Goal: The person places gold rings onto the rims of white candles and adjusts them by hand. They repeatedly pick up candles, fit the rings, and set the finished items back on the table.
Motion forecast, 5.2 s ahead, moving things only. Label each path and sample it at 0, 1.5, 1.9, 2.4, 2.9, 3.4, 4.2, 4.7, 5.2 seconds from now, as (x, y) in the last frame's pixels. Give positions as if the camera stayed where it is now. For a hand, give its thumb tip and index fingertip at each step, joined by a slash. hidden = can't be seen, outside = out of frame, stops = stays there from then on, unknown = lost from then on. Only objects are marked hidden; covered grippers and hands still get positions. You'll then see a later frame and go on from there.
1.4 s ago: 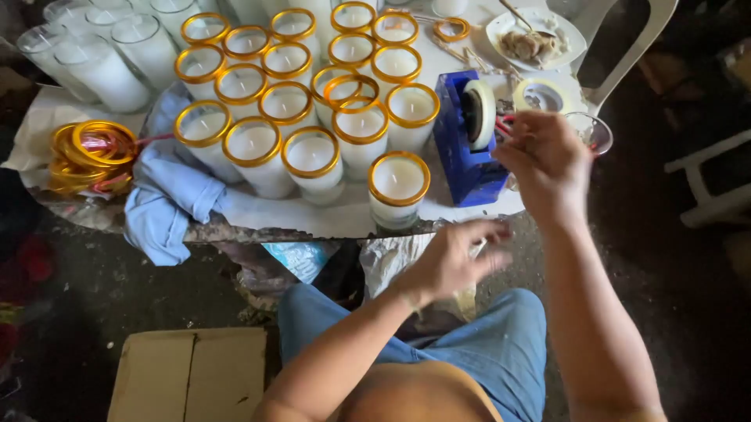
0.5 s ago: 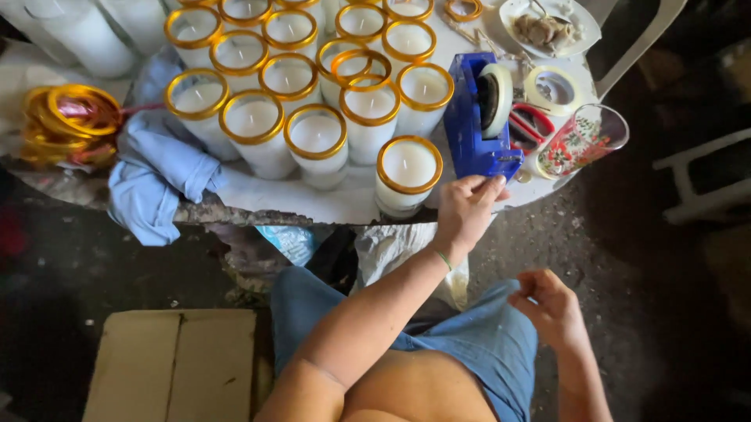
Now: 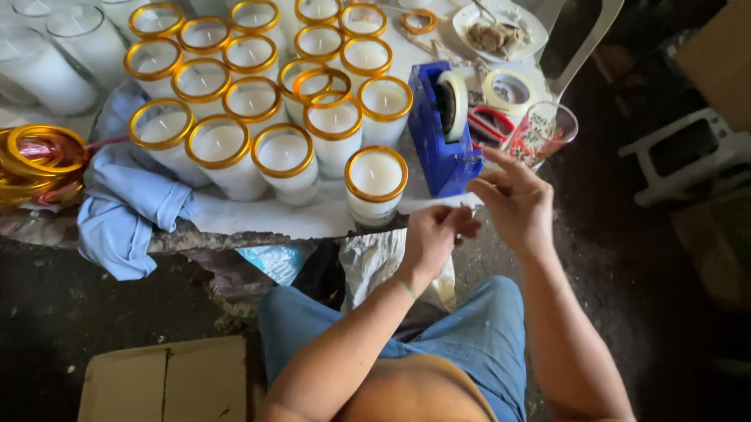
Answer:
white glass candle with gold rim: (375, 185) (375, 185) (375, 185) (379, 178) (364, 196) (364, 196) (356, 194) (360, 200) (367, 193)
left hand: (473, 208)/(476, 219) (318, 201)/(325, 193) (335, 180)/(333, 170) (409, 189)/(346, 148) (382, 238)/(341, 143) (389, 227)/(341, 151) (384, 216)/(331, 154) (373, 245)/(359, 144) (391, 223)/(347, 152)
right hand: (471, 183)/(483, 151) (496, 268)/(507, 241) (484, 252)/(495, 238) (465, 278)/(492, 254) (397, 178)/(376, 163) (429, 254)/(428, 254) (404, 250)/(404, 256) (381, 217)/(367, 154) (392, 192)/(392, 156)

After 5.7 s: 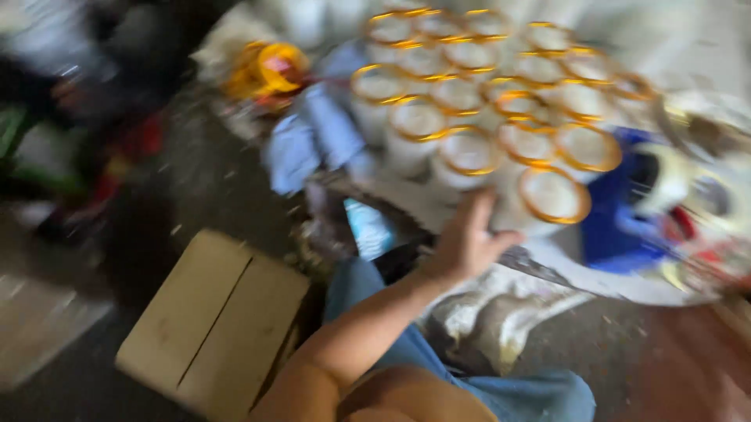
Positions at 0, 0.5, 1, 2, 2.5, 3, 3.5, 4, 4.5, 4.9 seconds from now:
white glass candle with gold rim: (542, 202) (554, 168) stops
white glass candle: (348, 7) (348, 7) (348, 7) (348, 7) (348, 7) (341, 9) (337, 3) (505, 214) (517, 216) (519, 218)
left hand: (526, 238)/(501, 185) (518, 225)/(503, 193) (454, 236)/(443, 209) (456, 163)/(393, 120) (355, 11)/outside (341, 15)/(337, 15) (323, 13)/outside (499, 227)/(504, 217) (348, 131)/(348, 112) (261, 84)/(266, 76)

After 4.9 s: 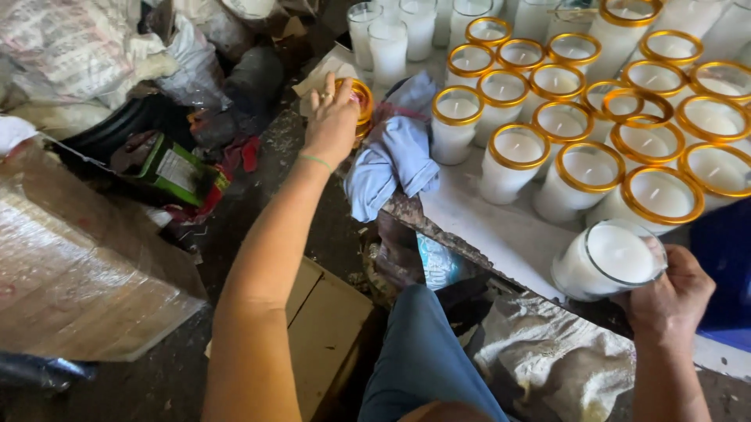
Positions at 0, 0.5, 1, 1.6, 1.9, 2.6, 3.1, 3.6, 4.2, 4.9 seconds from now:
white glass candle: (608, 260) (603, 254) (630, 267) (630, 267) (620, 263) (559, 313) (553, 312) (544, 302) (583, 288) (637, 273)
gold ring: (356, 101) (498, 137) (644, 316) (722, 353) (710, 365) (589, 340) (706, 271) (572, 311) (745, 295) (647, 268)
gold ring: (356, 103) (494, 139) (634, 310) (589, 134) (580, 129) stops
left hand: (347, 117)/(353, 110) (487, 173)/(488, 121) (633, 345)/(629, 342) (600, 172)/(610, 136) (623, 306)/(588, 214) (548, 294)/(562, 304) (532, 288)/(561, 310) (518, 280)/(557, 294) (593, 343)/(587, 265) (648, 316)/(647, 232)
right hand: (648, 237)/(640, 256) (673, 252)/(663, 261) (620, 352)/(627, 343) (664, 381)/(678, 373) (672, 385)/(689, 379) (595, 364)/(595, 370) (608, 365)/(584, 352) (600, 345)/(593, 336) (710, 329)/(716, 315) (654, 296)/(645, 291)

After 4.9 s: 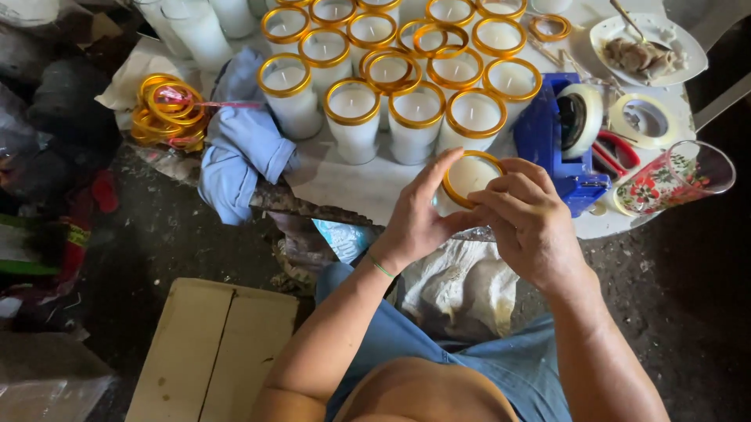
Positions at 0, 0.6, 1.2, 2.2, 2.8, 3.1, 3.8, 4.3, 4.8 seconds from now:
left hand: (485, 218)/(462, 147) (475, 223)/(470, 147) (473, 222)/(475, 147) (541, 287)/(541, 238) (581, 203)/(586, 216) (579, 202)/(581, 222) (572, 249)/(569, 269) (546, 285)/(530, 228) (413, 215)/(418, 217)
right hand: (479, 200)/(472, 199) (487, 198)/(501, 165) (492, 200)/(509, 168) (596, 164)/(614, 145) (576, 409)/(601, 408) (551, 352)/(570, 348) (583, 205)/(585, 182) (555, 252)/(569, 210) (543, 284)/(560, 257)

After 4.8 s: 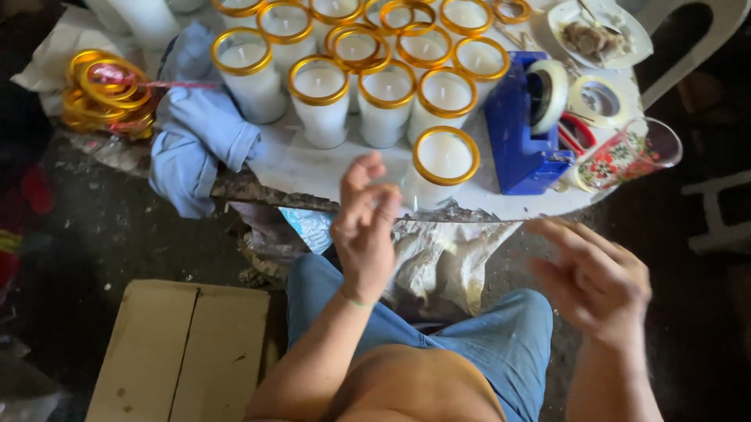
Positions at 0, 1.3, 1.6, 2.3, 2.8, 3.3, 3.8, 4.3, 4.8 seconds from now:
white glass candle: (441, 168) (451, 162) (440, 166) (429, 160) (430, 174) (426, 167) (426, 160) (418, 171) (419, 181)
gold ring: (446, 155) (453, 156) (441, 160) (431, 152) (432, 167) (428, 160) (429, 153) (420, 166) (420, 175)
left hand: (396, 196)/(400, 198) (490, 177)/(419, 131) (463, 182)/(408, 119) (450, 187)/(407, 129) (435, 213)/(422, 133) (453, 189)/(403, 130) (437, 209)/(411, 119) (440, 201)/(407, 126) (417, 234)/(415, 114)
right hand: (524, 260)/(540, 233) (537, 254)/(548, 229) (523, 265)/(545, 236) (501, 268)/(527, 236) (469, 152)/(452, 137) (458, 244)/(461, 235) (458, 172)/(451, 157) (475, 214)/(477, 214) (440, 202)/(445, 134)

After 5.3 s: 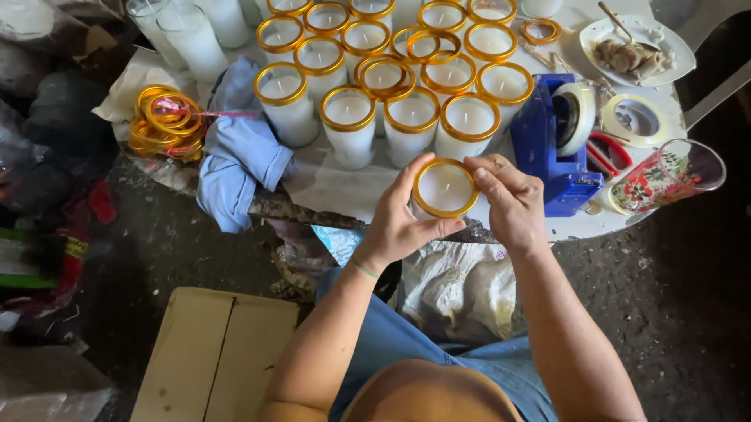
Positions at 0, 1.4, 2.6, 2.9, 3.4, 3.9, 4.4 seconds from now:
white glass candle: (444, 193) (414, 175) (373, 137) stops
white glass candle: (194, 42) (194, 42) (178, 28) (193, 28) (181, 51) (432, 186) (428, 182)
gold ring: (445, 188) (416, 166) (372, 122) stops
left hand: (465, 229)/(431, 154) (426, 211)/(389, 167) (207, 42)/(178, 25) (210, 44)/(192, 34) (191, 86)/(152, 72) (428, 211)/(413, 196) (186, 136)/(178, 110)
right hand: (476, 171)/(468, 160) (442, 171)/(443, 157) (433, 203)/(436, 193) (434, 202)/(437, 196) (430, 199)/(433, 195) (441, 218)/(451, 186) (422, 215)/(448, 182)

